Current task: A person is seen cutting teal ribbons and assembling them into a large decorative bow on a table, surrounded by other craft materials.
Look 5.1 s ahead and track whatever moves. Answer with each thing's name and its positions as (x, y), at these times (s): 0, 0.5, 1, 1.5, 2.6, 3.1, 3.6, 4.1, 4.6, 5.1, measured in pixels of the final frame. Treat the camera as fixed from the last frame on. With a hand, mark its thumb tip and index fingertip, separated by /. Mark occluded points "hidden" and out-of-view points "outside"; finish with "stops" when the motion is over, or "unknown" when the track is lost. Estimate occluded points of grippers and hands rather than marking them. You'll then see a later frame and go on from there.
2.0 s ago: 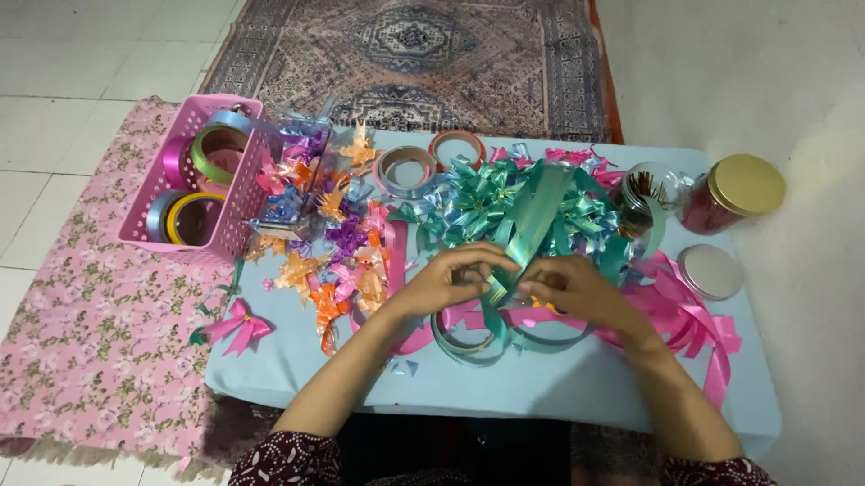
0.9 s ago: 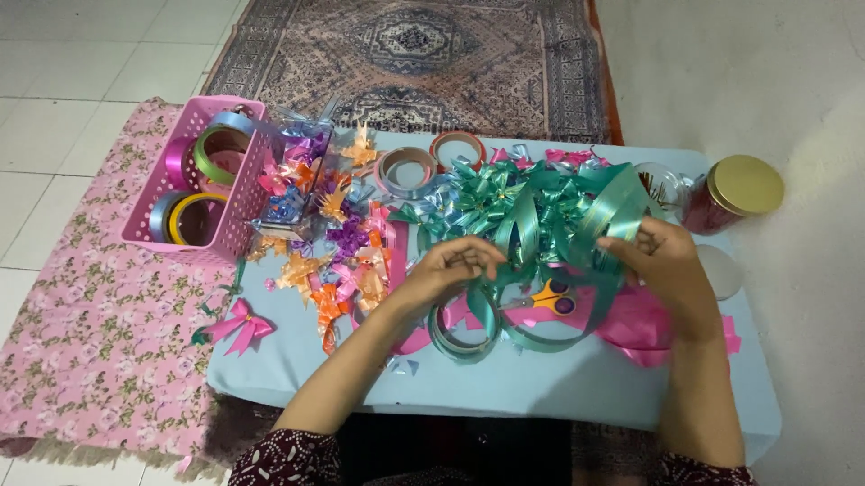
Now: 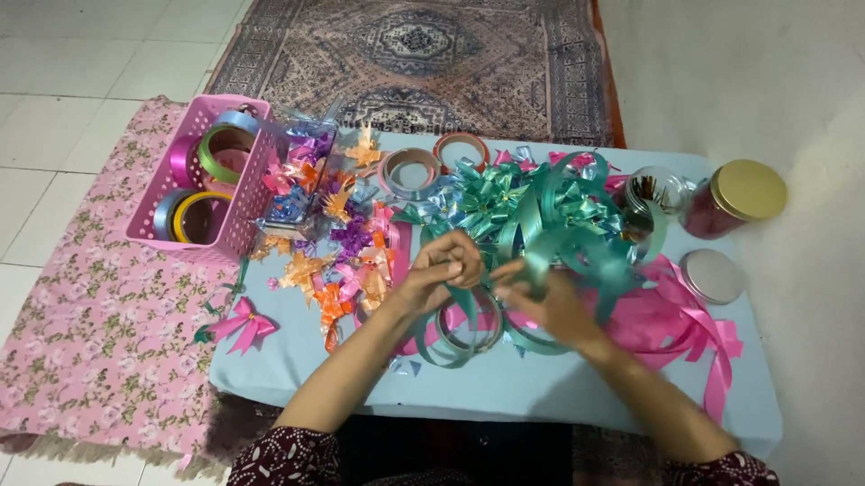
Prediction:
teal ribbon strip: (574, 252) (554, 256) (537, 264) (524, 276) (552, 290) (524, 271) (518, 270) (520, 272) (511, 285) (510, 268)
left hand: (462, 265)/(479, 252) (497, 264)/(482, 229) (502, 267)/(501, 258) (467, 248)/(467, 251) (469, 235)/(476, 222) (516, 260)/(552, 234) (512, 266)/(518, 244) (491, 244)/(497, 240) (505, 261)/(529, 248) (503, 257)/(512, 246)
right hand: (505, 296)/(501, 278) (495, 298)/(514, 296) (494, 300)/(492, 274) (512, 302)/(533, 322) (586, 276)/(579, 257) (555, 285)/(541, 283) (546, 250)/(537, 247) (547, 256)/(534, 256) (517, 267)/(510, 266) (518, 243)/(499, 224)

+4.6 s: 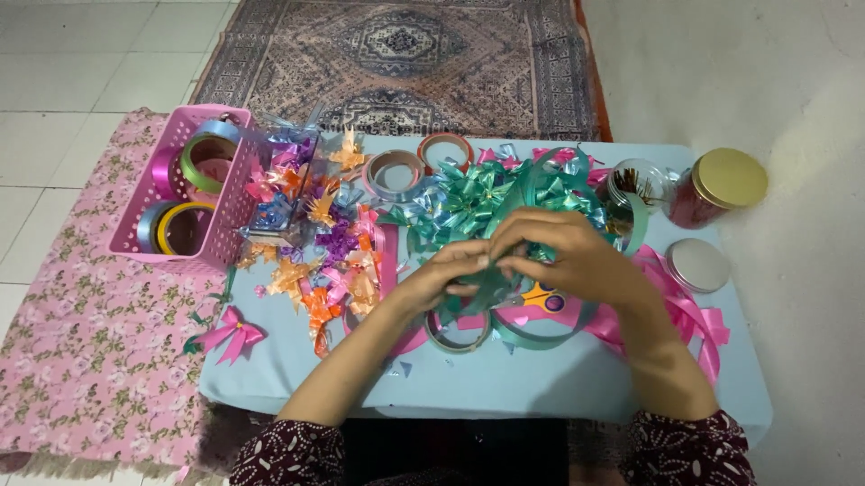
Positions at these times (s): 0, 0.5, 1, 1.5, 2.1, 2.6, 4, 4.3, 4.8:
teal ribbon strip: (497, 281) (496, 264) (500, 255) (482, 265) (478, 258) (480, 255) (538, 222) (602, 212) (635, 204)
left hand: (492, 257)/(515, 244) (490, 253)/(498, 242) (491, 250)/(492, 220) (479, 251)/(479, 243) (464, 245)/(486, 210) (470, 234)/(485, 227) (497, 267)/(513, 261) (512, 259)/(517, 247) (497, 258)/(519, 247)
right hand: (500, 263)/(494, 262) (501, 239)/(482, 221) (509, 226)/(498, 196) (502, 227)/(493, 208) (488, 236)/(477, 214) (486, 221)/(467, 208) (615, 182)/(610, 172) (721, 157)/(715, 155) (807, 134)/(811, 124)

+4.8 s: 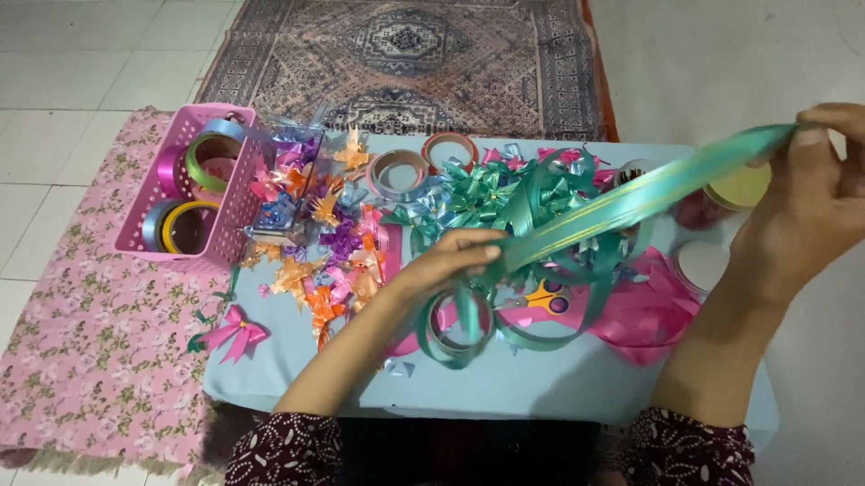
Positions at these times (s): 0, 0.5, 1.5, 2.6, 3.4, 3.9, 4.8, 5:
teal ribbon strip: (635, 201) (596, 201) (586, 199) (588, 204) (586, 209) (590, 216) (544, 211) (540, 216)
left hand: (496, 256)/(519, 246) (464, 220)/(471, 201) (499, 264)/(517, 266) (474, 281)/(501, 270) (472, 291)/(502, 276) (469, 293)/(500, 280) (475, 285)/(499, 272) (474, 280)/(499, 268)
right hand: (809, 131)/(812, 120) (729, 139)/(731, 132) (702, 129)/(701, 121) (707, 127)/(705, 117) (701, 131)/(701, 120) (709, 145)/(706, 138) (597, 223)/(611, 212) (549, 286)/(545, 285)

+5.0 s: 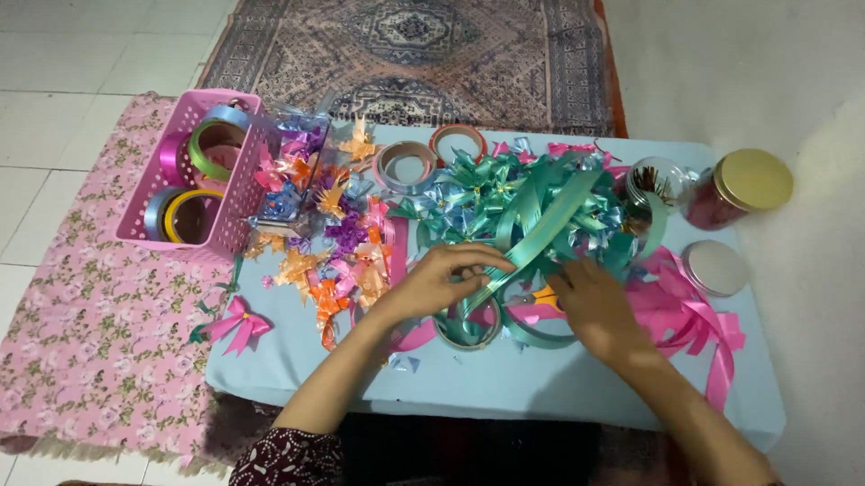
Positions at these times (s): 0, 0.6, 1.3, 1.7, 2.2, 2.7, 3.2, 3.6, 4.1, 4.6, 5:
yellow-handled scissors: (546, 296) (547, 303) (577, 318) (545, 323) (534, 322) (533, 316) (544, 299) (547, 309) stops
teal ribbon strip: (554, 216) (545, 223) (541, 220) (544, 221) (549, 221) (553, 216) (556, 215) (580, 216) (601, 204) (618, 233) (519, 257)
left hand: (484, 279)/(510, 268) (489, 292)/(515, 262) (490, 287)/(515, 255) (493, 292)/(519, 261) (494, 295)/(522, 265) (491, 294)/(517, 262) (490, 289)/(521, 264) (495, 298)/(527, 286) (495, 298)/(525, 291) (478, 267)/(478, 200) (494, 242)/(472, 214)
right hand: (559, 287)/(556, 286) (561, 299)/(557, 296) (576, 336)/(562, 287) (556, 346)/(525, 322) (544, 346)/(520, 322) (550, 339)/(526, 321) (570, 317)/(548, 299) (549, 289)/(542, 268) (562, 279)/(555, 276) (626, 255)/(653, 237) (536, 273)/(538, 260)

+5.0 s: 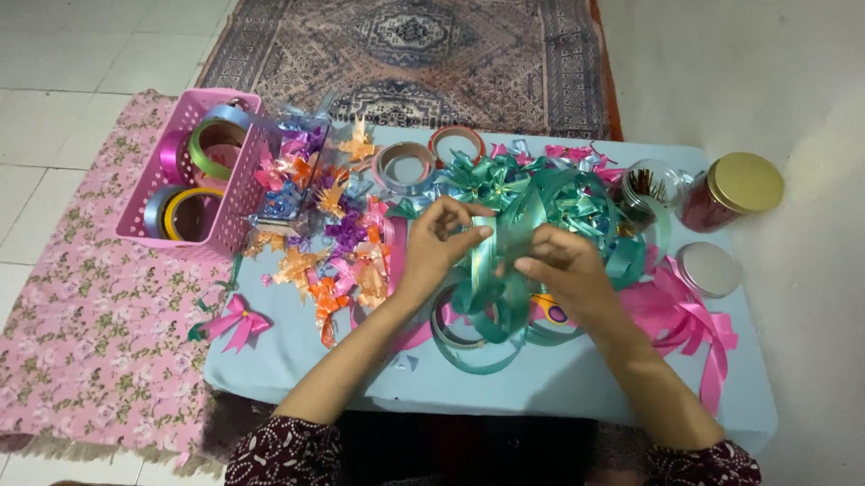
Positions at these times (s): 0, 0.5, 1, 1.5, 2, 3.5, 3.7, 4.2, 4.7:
teal ribbon strip: (516, 257) (491, 290) (479, 294) (482, 304) (482, 306) (566, 226) (584, 222) (612, 216) (614, 217)
left hand: (492, 242)/(470, 214) (489, 247)/(472, 214) (492, 253)/(480, 211) (497, 264)/(491, 222) (505, 273)/(505, 240) (508, 281)/(522, 268) (507, 281)/(519, 265) (497, 273)/(514, 243) (492, 278)/(516, 268)
right hand: (533, 272)/(536, 260) (513, 267)/(518, 252) (493, 266)/(502, 247) (510, 248)/(501, 239) (513, 243)/(506, 239) (628, 179)/(625, 174) (684, 166)/(679, 156) (739, 160)/(734, 147) (741, 156)/(739, 146)

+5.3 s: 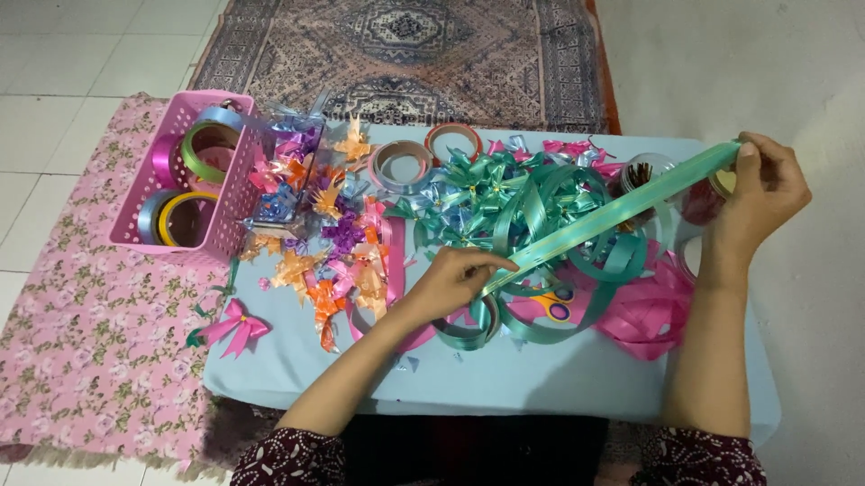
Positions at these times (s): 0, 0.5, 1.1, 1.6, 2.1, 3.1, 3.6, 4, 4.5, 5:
yellow-handled scissors: (547, 301) (547, 301) (547, 301) (547, 301) (542, 295) (535, 336) (526, 326) (527, 321) (560, 315) hidden
teal ribbon strip: (615, 212) (614, 212) (614, 206) (577, 223) (576, 225) (573, 221) (575, 221) (574, 220) (586, 228) (601, 229)
left hand: (490, 276)/(514, 267) (487, 273)/(515, 267) (487, 285)/(517, 271) (500, 294)/(527, 271) (501, 301)/(527, 274) (499, 295)/(526, 265) (499, 297)/(530, 268) (499, 296)/(527, 267) (490, 288)/(517, 271) (497, 299)/(524, 293)
right hand: (746, 149)/(741, 137) (745, 149)/(740, 136) (733, 145)/(733, 135) (584, 270)/(573, 267) (566, 306)/(547, 301) (545, 367)/(534, 326) (536, 350)/(523, 316) (543, 343)/(530, 315) (583, 321)/(551, 301) (541, 303)/(530, 271)

